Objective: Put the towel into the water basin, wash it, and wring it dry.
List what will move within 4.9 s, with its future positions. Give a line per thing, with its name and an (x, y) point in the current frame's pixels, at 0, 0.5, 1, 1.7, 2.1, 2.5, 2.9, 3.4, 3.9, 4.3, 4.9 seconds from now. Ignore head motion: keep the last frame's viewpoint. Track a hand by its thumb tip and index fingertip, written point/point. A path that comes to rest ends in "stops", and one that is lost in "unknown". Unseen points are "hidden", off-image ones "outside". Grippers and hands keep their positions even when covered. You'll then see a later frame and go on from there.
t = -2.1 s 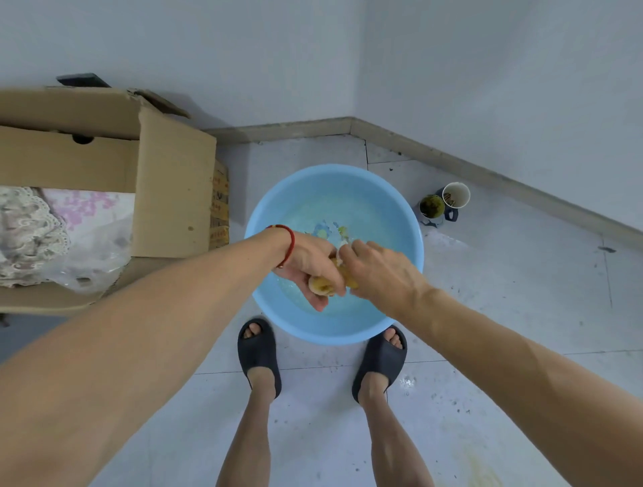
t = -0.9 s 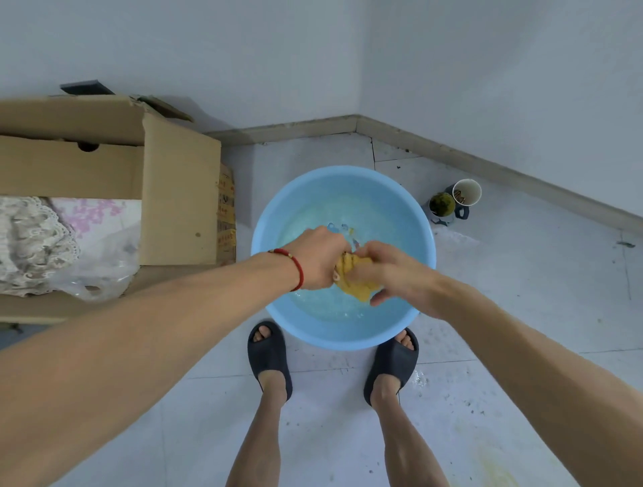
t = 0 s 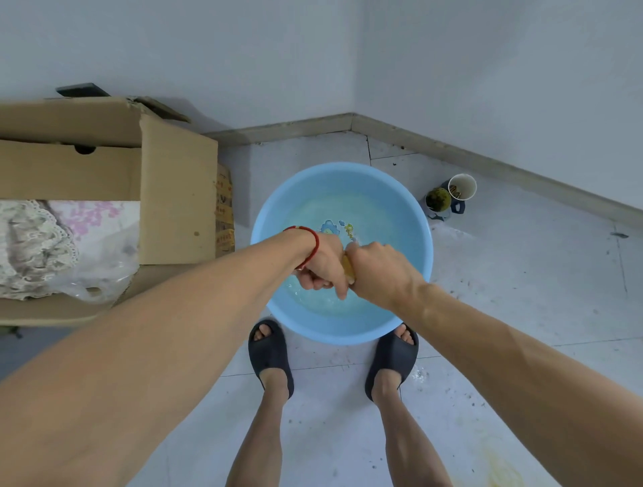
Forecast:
yellow and gray towel: (348, 268) (349, 290) (354, 277) (353, 272) (363, 295) (369, 295) (357, 276) (352, 272) (377, 251) hidden hidden
left hand: (333, 298)/(329, 283) (327, 258)/(345, 262) (348, 250)/(344, 257) (330, 295)/(330, 281) (337, 261)/(350, 266) (353, 244)/(359, 258) (338, 266)/(341, 264) (320, 284)/(324, 280) (384, 360)/(356, 237) unknown
right hand: (350, 271)/(353, 259) (350, 312)/(334, 300) (330, 312)/(326, 303) (365, 267)/(359, 255) (352, 294)/(354, 304) (350, 314)/(334, 304) (343, 305)/(337, 304) (367, 272)/(360, 256) (357, 332)/(427, 276) unknown

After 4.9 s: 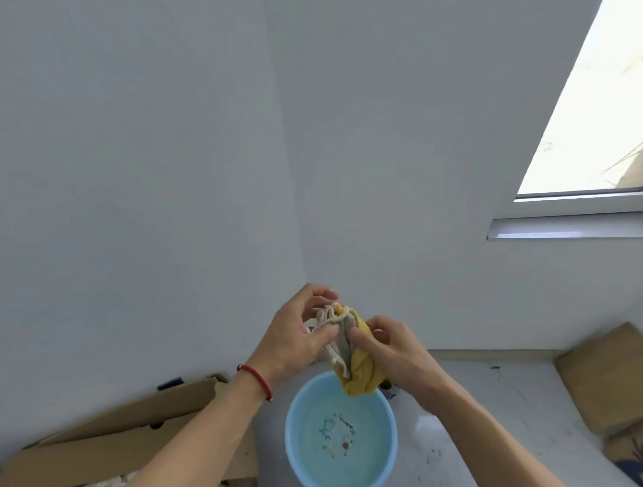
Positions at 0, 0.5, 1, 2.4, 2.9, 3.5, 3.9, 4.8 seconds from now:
yellow and gray towel: (352, 349) (476, 400) (491, 327) (495, 449) (524, 401) (577, 361) (595, 354) outside
left hand: (335, 325)/(336, 300) (446, 364)/(454, 363) (415, 273)/(420, 293) (416, 394)/(423, 384) (415, 349)/(437, 316) (454, 265)/(471, 273) (484, 258)/(502, 279) outside
right hand: (349, 327)/(356, 340) (499, 362)/(493, 376) (586, 330)/(572, 344) (591, 455)/(561, 442) outside/(640, 376) outside outside outside

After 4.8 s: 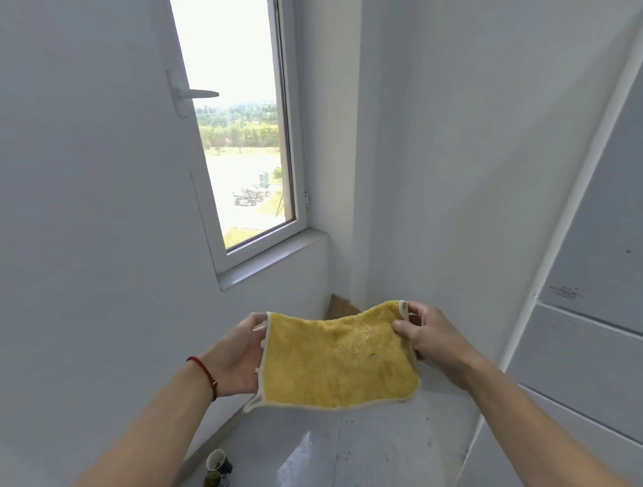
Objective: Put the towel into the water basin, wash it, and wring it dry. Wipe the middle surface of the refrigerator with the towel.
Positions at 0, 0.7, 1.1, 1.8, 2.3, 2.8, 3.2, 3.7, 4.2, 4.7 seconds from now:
yellow and gray towel: (338, 362) (611, 315) outside outside outside outside outside outside (613, 257) outside
left hand: (272, 315)/(291, 336) (601, 287)/(614, 281) outside (585, 178)/(584, 163) (582, 173)/(587, 169) outside outside (607, 237)/(618, 207) (568, 234)/(559, 217) (592, 251)/(566, 221)
right hand: (395, 321)/(384, 316) outside outside outside (610, 232)/(622, 193) outside outside outside (591, 275)/(592, 240) outside

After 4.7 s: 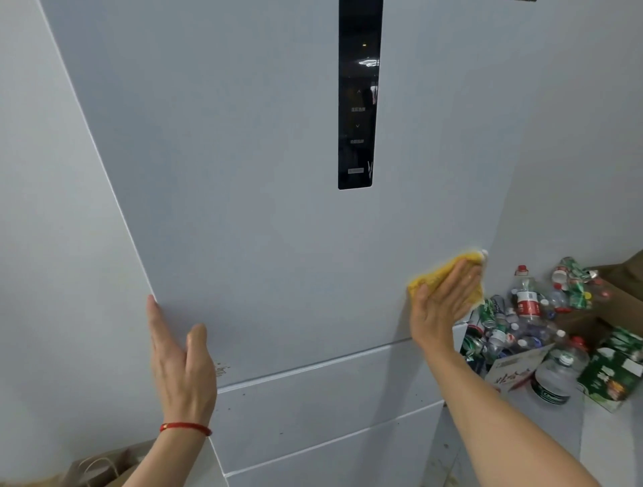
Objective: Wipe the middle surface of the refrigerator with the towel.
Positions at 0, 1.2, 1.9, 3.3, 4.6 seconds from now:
yellow and gray towel: (450, 285) (242, 371) (212, 373) (293, 338) (257, 389)
left hand: (193, 329)/(151, 295) (151, 363)/(157, 342) (153, 380)/(153, 363) (187, 418)/(183, 394) (172, 420)/(174, 399)
right hand: (426, 278)/(462, 261) (266, 387)/(226, 373) (219, 390)/(185, 386) (279, 362)/(283, 336) (268, 393)/(252, 392)

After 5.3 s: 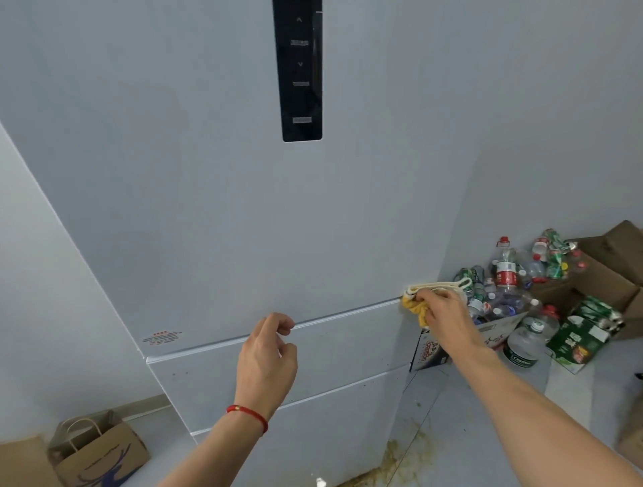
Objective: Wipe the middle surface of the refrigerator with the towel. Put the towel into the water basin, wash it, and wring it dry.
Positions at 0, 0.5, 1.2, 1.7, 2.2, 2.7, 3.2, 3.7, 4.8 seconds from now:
yellow and gray towel: (427, 302) (371, 320) (358, 344) (455, 321) outside hidden hidden hidden outside
left hand: (279, 346)/(292, 329) (285, 353)/(300, 335) (331, 317)/(336, 324) (419, 295)/(422, 288) outside unknown
right hand: (435, 316)/(416, 302) (376, 335)/(362, 319) (406, 309)/(368, 317) (478, 301)/(462, 294) (294, 454)/(278, 449) unknown

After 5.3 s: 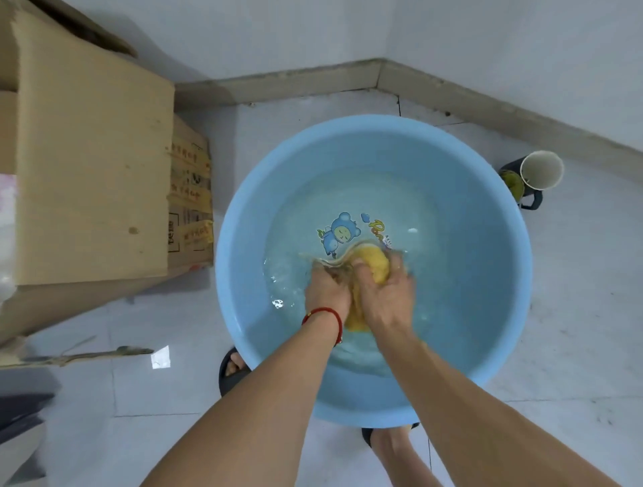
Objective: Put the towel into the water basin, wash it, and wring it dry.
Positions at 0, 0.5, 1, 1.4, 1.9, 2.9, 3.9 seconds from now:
yellow and gray towel: (362, 276) (354, 281) (354, 289) (362, 274) (357, 274) (355, 268) (368, 305)
left hand: (345, 267)/(337, 269) (316, 273)/(312, 273) (342, 251)/(348, 274) (349, 237)/(353, 261) (316, 253)/(317, 263) (333, 242)/(348, 261) (396, 303)/(405, 296)
right hand: (359, 260)/(377, 250) (368, 261)/(382, 241) (354, 244)/(369, 251) (369, 249)/(362, 245) (372, 248)/(388, 232) (357, 247)/(352, 255) (360, 320)/(375, 250)

